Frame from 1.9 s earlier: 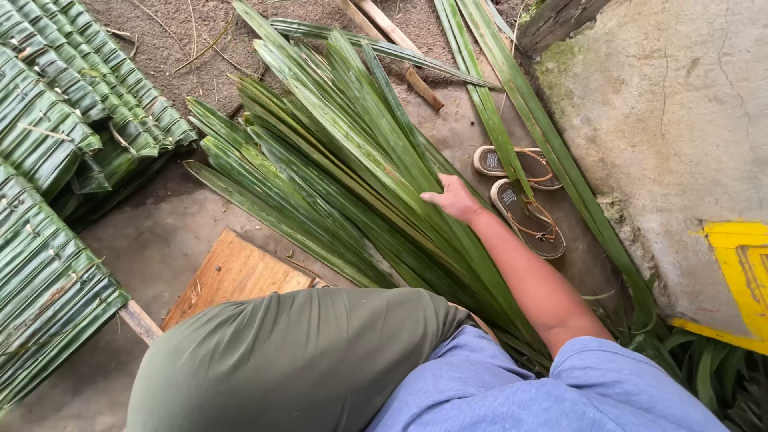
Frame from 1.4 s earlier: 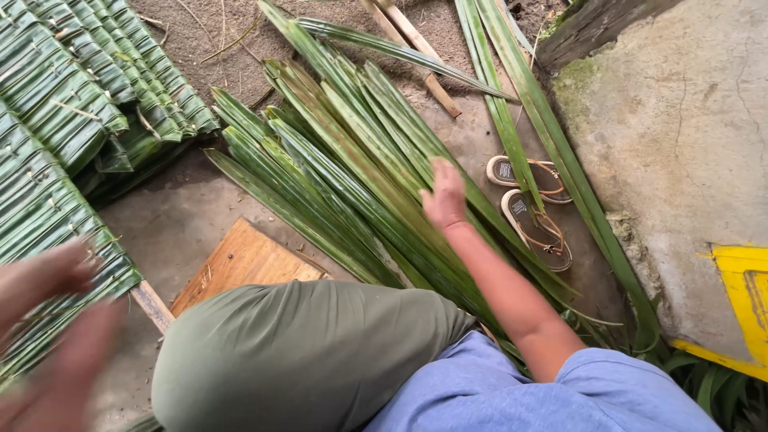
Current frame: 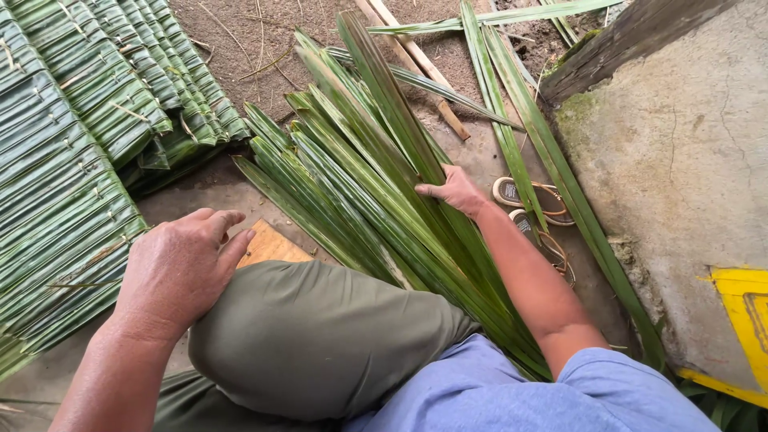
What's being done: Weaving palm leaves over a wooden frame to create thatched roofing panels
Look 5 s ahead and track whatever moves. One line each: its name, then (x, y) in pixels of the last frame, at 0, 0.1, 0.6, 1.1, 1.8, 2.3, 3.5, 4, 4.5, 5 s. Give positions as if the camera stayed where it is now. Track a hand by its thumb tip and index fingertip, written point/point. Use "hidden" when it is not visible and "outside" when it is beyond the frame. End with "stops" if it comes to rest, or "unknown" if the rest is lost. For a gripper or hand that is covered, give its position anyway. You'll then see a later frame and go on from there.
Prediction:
left hand: (248, 235)/(237, 223) (245, 236)/(235, 224) (245, 236)/(236, 228) (241, 238)/(235, 230) (237, 244)/(228, 237) (235, 244)/(227, 239) (235, 246)/(227, 247) (233, 247)/(223, 246) (233, 248)/(225, 246) (225, 260)/(214, 254)
right hand: (417, 188)/(443, 163) (425, 172)/(439, 164) (425, 184)/(429, 177) (376, 249)/(387, 200) (384, 241)/(396, 203) (397, 246)/(386, 227) (429, 204)/(439, 193) (440, 194)/(450, 178) (400, 242)/(403, 220) (381, 266)/(374, 228)

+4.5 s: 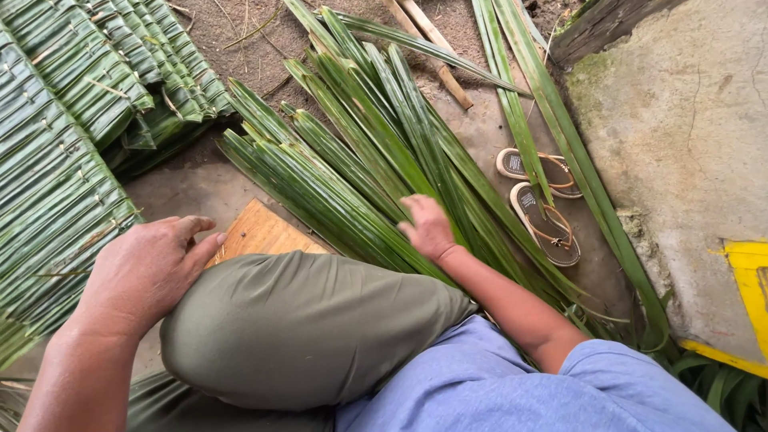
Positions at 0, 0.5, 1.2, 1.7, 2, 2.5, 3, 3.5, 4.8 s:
bunch of loose green palm leaves: (390, 180) (385, 182) (398, 182) (400, 172) (402, 167) (421, 171) (429, 178) (413, 180) (402, 171)
left hand: (218, 238)/(211, 236) (211, 251)/(201, 244) (214, 251)/(202, 245) (212, 250)/(202, 244) (212, 247)/(204, 241) (210, 250)/(201, 243) (209, 248)/(200, 241) (205, 249)/(197, 243) (151, 218)/(116, 167)
right hand: (399, 222)/(402, 199) (381, 246)/(372, 208) (419, 193)/(425, 168) (371, 253)/(363, 212) (404, 212)/(444, 166) (448, 183)/(461, 160) (456, 217)/(465, 192) (464, 217)/(446, 193) (392, 234)/(386, 213)

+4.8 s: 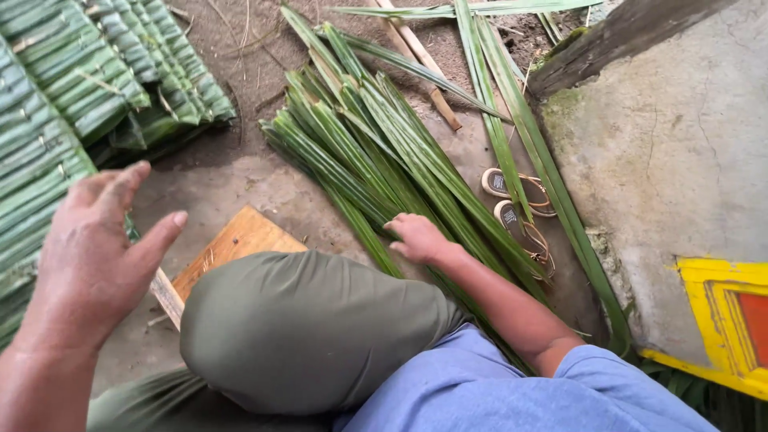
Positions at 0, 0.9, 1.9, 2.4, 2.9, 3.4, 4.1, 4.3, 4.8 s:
bunch of loose green palm leaves: (402, 186) (384, 173) (374, 162) stops
long dark green palm leaf: hidden hidden (338, 177) (237, 180) (286, 174) (360, 214) (324, 218) stops
left hand: (179, 218)/(142, 164) outside (148, 207)/(153, 189) (213, 153)/(209, 157) (201, 180)/(176, 170) (176, 210)/(170, 179) (229, 262)/(217, 244) (236, 256)/(219, 252) (236, 249)/(218, 240)
right hand: (391, 247)/(385, 226) (385, 183)/(407, 141) (353, 192)/(347, 180) (266, 210)/(249, 182) (332, 193)/(323, 187) (365, 234)/(370, 190) (368, 209)/(354, 194) (457, 26)/outside (410, 148)/(444, 52)

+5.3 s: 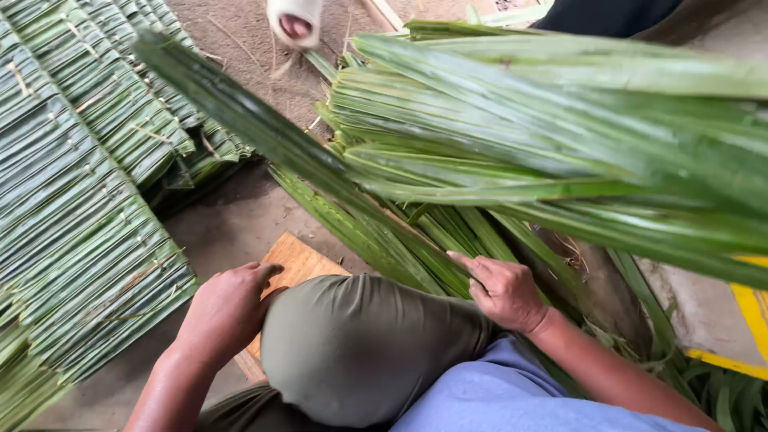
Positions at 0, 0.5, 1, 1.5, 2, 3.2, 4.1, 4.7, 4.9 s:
long green palm leaf: (372, 210) (404, 224) (417, 251) (488, 252) (504, 213) (484, 213) stops
slender glossy palm leaf: hidden hidden (411, 243) (411, 243) (411, 243) (357, 261) hidden hidden hidden
narrow light green palm leaf: hidden hidden (583, 237) (583, 237) (583, 237) (583, 237) (583, 237) (515, 334) (612, 301)
left hand: (287, 289)/(280, 272) (269, 303)/(277, 280) (269, 309)/(267, 288) (260, 310)/(267, 290) (278, 308)/(265, 297) (260, 357)/(258, 338) (256, 373)/(252, 352) (267, 359)/(263, 341) (254, 376)/(253, 359)
right hand: (478, 276)/(451, 253) (483, 298)/(464, 271) (455, 292)/(457, 272) (532, 288)/(525, 257) (554, 242)/(553, 220) (387, 282)/(367, 249) (451, 230)/(450, 193) (439, 319)/(437, 309) (499, 281)/(472, 272)

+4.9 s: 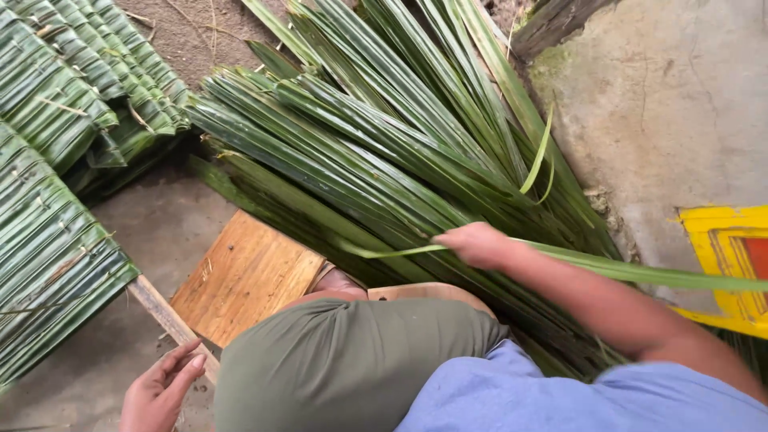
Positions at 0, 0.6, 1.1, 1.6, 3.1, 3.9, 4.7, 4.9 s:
narrow light green palm leaf: (564, 258) (428, 192) stops
broad dark green palm leaf: hidden (378, 120) (378, 120) (384, 73) (282, 213) (284, 217) stops
broad glossy green palm leaf: hidden hidden hidden hidden (438, 144) (438, 144) (414, 124) (421, 106)
left hand: (200, 359)/(200, 342) (136, 354)/(142, 351) (97, 290)/(108, 312) (59, 308)/(105, 300) (237, 218)/(233, 218) (238, 223)/(236, 222) (242, 227)/(242, 227) (242, 226)/(242, 228)
right hand: (462, 247)/(434, 240) (481, 247)/(491, 199) (414, 111)/(434, 87) (415, 114)/(433, 88) (395, 140)/(401, 130) (384, 163)/(394, 128) (407, 124)/(412, 118) (413, 115)/(417, 111)

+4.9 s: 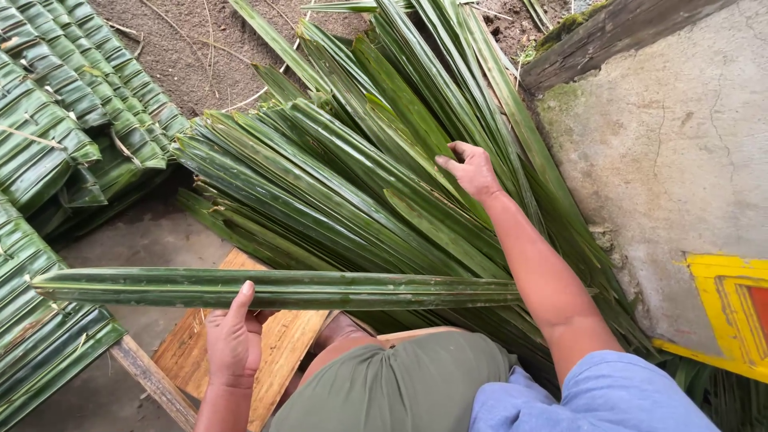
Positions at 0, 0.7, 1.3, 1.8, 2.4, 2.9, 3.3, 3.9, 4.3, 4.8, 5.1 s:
broad dark green palm leaf: (306, 289) (300, 292) (299, 292) (282, 293) (286, 296) (264, 290) (244, 302) (256, 307) (239, 302) (124, 355) outside
broad glossy green palm leaf: (450, 156) (438, 175) (450, 179) (409, 185) (474, 133) (227, 299) (220, 307) (225, 311) (204, 316) (20, 418) outside
thin torn palm leaf strip: hidden hidden hidden hidden hidden hidden hidden outside (238, 130) (235, 226) (235, 226)
left hand: (249, 285)/(248, 287) (245, 288)/(245, 288) (243, 288)/(235, 284) (239, 289)/(240, 287) (239, 287)/(241, 289) (236, 273)/(236, 274) (219, 282)/(207, 278) (245, 282)/(228, 274) (231, 277)/(214, 271) (131, 329)/(108, 328) outside
right hand: (436, 159)/(438, 153) (419, 169)/(412, 168) (436, 136)/(441, 115) (389, 162)/(389, 141) (420, 116)/(416, 101) (261, 289)/(256, 276) (229, 249)/(225, 210) outside (220, 193)/(198, 118) (166, 356)/(179, 333) outside/(123, 425)

